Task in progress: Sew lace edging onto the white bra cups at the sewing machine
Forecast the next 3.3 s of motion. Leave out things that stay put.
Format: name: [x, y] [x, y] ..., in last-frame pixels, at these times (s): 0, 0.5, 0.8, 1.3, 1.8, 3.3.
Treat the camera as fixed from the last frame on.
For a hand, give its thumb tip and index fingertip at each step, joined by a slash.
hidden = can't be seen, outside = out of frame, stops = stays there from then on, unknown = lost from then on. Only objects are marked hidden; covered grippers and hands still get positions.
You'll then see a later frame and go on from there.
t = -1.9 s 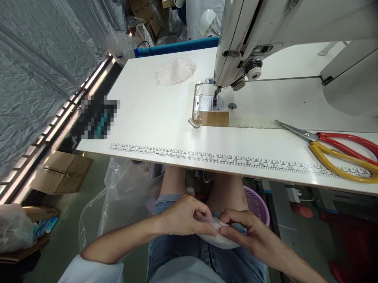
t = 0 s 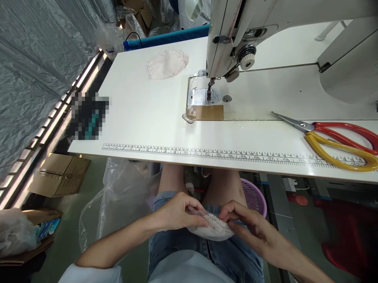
left hand: [213, 226]/[208, 222] [213, 229]/[211, 223] [214, 230]/[210, 225] [218, 234]/[211, 228] [221, 233]/[210, 227] [216, 239]/[215, 227]
right hand: [227, 219]/[222, 223] [220, 224]/[220, 221] [212, 221]/[215, 226] [213, 219]/[221, 231] [216, 222]/[222, 233] [214, 222]/[220, 233]

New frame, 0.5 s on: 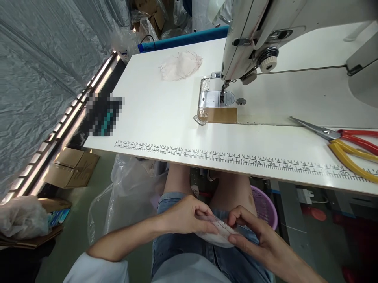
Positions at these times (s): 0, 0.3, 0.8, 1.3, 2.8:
white bra cup with lace edging: [217, 233] [219, 235] [221, 235] [222, 237] [224, 236]
left hand: [222, 235]/[219, 228] [223, 235]/[218, 230] [228, 240]/[219, 233] [231, 239]/[218, 232] [226, 245]/[224, 233]
right hand: [229, 230]/[229, 227] [221, 226]/[224, 231] [222, 224]/[230, 237] [225, 228]/[231, 240] [223, 227]/[228, 239]

